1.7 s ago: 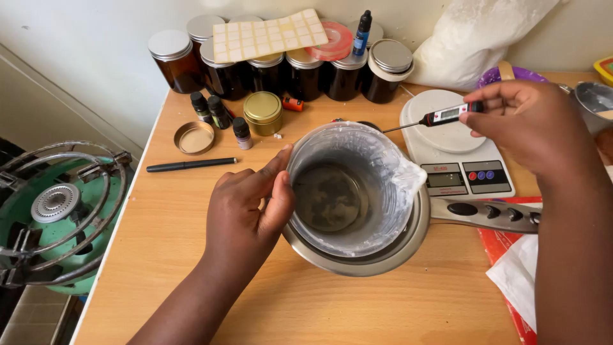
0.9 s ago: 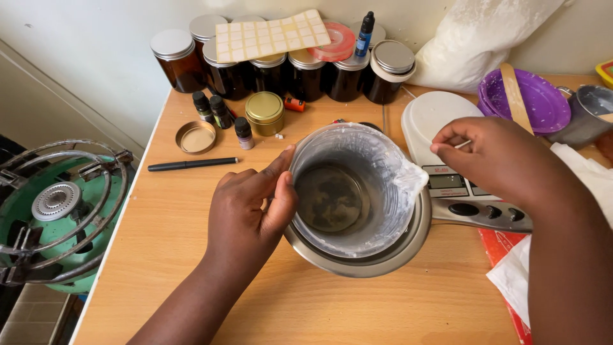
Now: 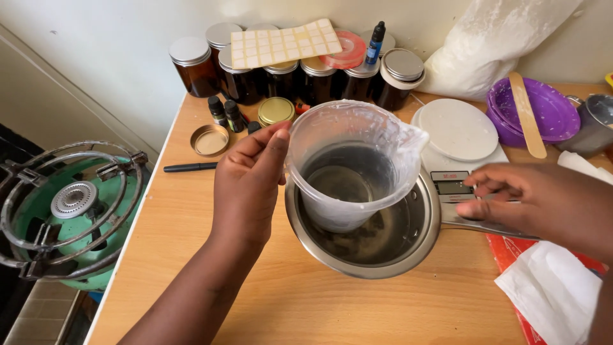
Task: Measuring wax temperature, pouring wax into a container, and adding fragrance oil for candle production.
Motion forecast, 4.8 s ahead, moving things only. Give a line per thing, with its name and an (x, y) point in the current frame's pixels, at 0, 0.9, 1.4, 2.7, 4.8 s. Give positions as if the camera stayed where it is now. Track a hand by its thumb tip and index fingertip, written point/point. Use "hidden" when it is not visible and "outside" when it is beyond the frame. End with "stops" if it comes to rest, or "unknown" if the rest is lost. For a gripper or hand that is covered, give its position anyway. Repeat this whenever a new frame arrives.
clear plastic measuring jug: (351, 165) (322, 146) (286, 141) (295, 122) (342, 164)
steel saucepan: (366, 216) (320, 219) (247, 223) (223, 222) (218, 218)
folded white paper napkin: (551, 289) (551, 289) (551, 289) (366, 209) (335, 193)
left hand: (282, 133)/(292, 126) (239, 94)/(258, 90) (212, 87)/(227, 86) (215, 69)/(228, 73) (327, 323)/(336, 306)
right hand: (459, 205)/(466, 188) (431, 269)/(451, 267) (368, 292)/(386, 283) (368, 259)/(369, 244) (313, 332)/(310, 310)

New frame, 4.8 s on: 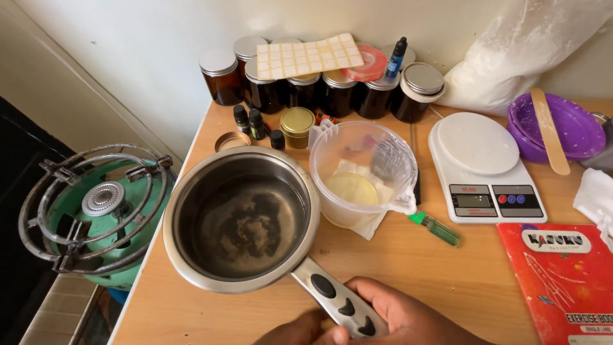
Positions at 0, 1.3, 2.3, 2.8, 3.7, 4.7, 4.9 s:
steel saucepan: (244, 220) (65, 173) (55, 175) (55, 176) (62, 174) stops
left hand: (345, 328)/(351, 313) (149, 181)/(158, 187) (134, 180)/(143, 183) (132, 182)/(134, 187) (343, 246)/(344, 242) (292, 224)/(315, 205) (299, 225)/(313, 196)
right hand: (331, 337)/(326, 315) (148, 202)/(151, 198) (133, 201)/(145, 195) (178, 240)/(192, 199) (449, 203)/(450, 222) (390, 231)/(377, 218) (394, 231)/(376, 219)

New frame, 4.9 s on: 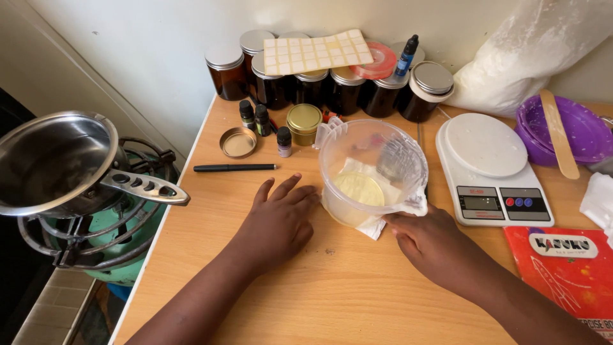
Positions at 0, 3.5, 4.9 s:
crumpled white tissue: (599, 203) (526, 222) (289, 245)
left hand: (305, 224)/(318, 196) (271, 199)/(274, 184) (269, 191)/(267, 171)
right hand: (399, 232)/(381, 219) (536, 213)/(542, 188) (298, 246)/(282, 262)

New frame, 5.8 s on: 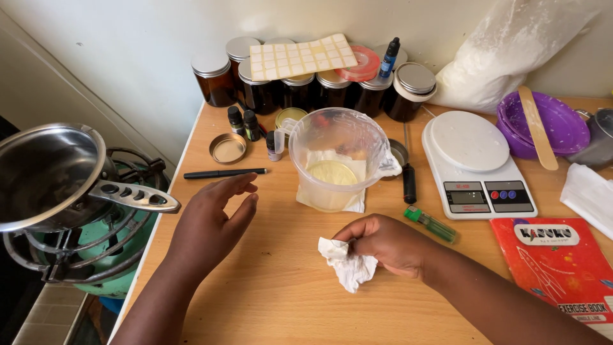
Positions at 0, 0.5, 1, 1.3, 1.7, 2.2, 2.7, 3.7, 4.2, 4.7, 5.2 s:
crumpled white tissue: (348, 264) (324, 243) (250, 248) (273, 261) (254, 246) (300, 275) (355, 247) (344, 245) (297, 285) (392, 287) (353, 236)
left hand: (258, 195)/(256, 176) (252, 196)/(255, 176) (251, 196)/(254, 176) (250, 192)/(252, 175) (249, 192)/(250, 174) (249, 194)/(252, 176) (250, 193)/(252, 175) (245, 193)/(247, 175) (247, 192)/(249, 175) stops
right hand: (347, 256)/(329, 247) (330, 247)/(321, 239) (277, 255)/(260, 261) (289, 260)/(288, 266) (274, 249)/(277, 258) (318, 267)/(321, 281) (353, 235)/(341, 233) (372, 243)/(346, 253) (303, 295)/(302, 292) (404, 290)/(399, 295) (375, 254)/(353, 249)

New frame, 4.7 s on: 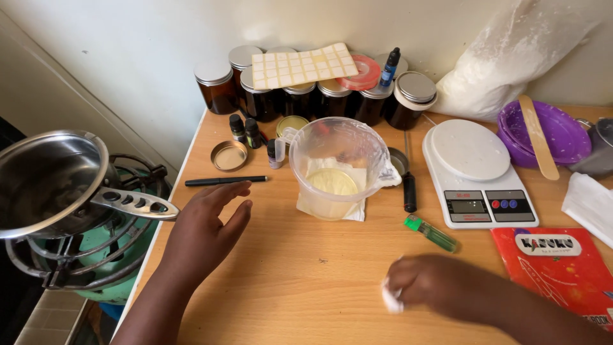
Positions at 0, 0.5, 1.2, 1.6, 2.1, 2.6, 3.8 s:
crumpled white tissue: (392, 296) (353, 243) (337, 285) (380, 285) (382, 273) stops
left hand: (248, 203)/(251, 185) (250, 202)/(253, 185) (253, 206)/(256, 187) (322, 262)/(327, 258) (322, 262)/(314, 269) (318, 260)/(314, 264) (312, 254)/(300, 263)
right hand: (405, 300)/(399, 304) (375, 262)/(353, 256) (364, 282)/(344, 297) (405, 285)/(384, 298) (411, 272)/(384, 283) stops

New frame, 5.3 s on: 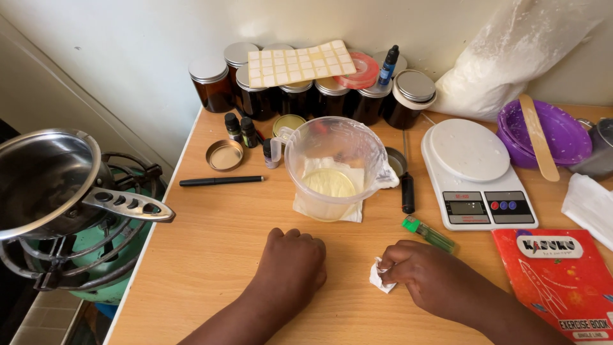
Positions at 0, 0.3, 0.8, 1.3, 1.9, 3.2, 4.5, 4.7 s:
crumpled white tissue: (381, 276) (382, 276) (382, 276) (383, 276) (382, 276) (294, 250) (375, 338) (445, 282)
left hand: (312, 263)/(308, 267) (313, 261)/(308, 264) (319, 257)/(308, 264) (319, 259)/(312, 265) (301, 247)/(299, 257) (98, 279)/(96, 284) (255, 250)/(247, 263) (250, 251)/(243, 270)
right hand: (413, 275)/(382, 285) (415, 276)/(383, 285) (415, 276)/(382, 285) (415, 275)/(383, 286) (414, 275)/(383, 285) (316, 267)/(311, 272) outside (484, 294)/(445, 291)

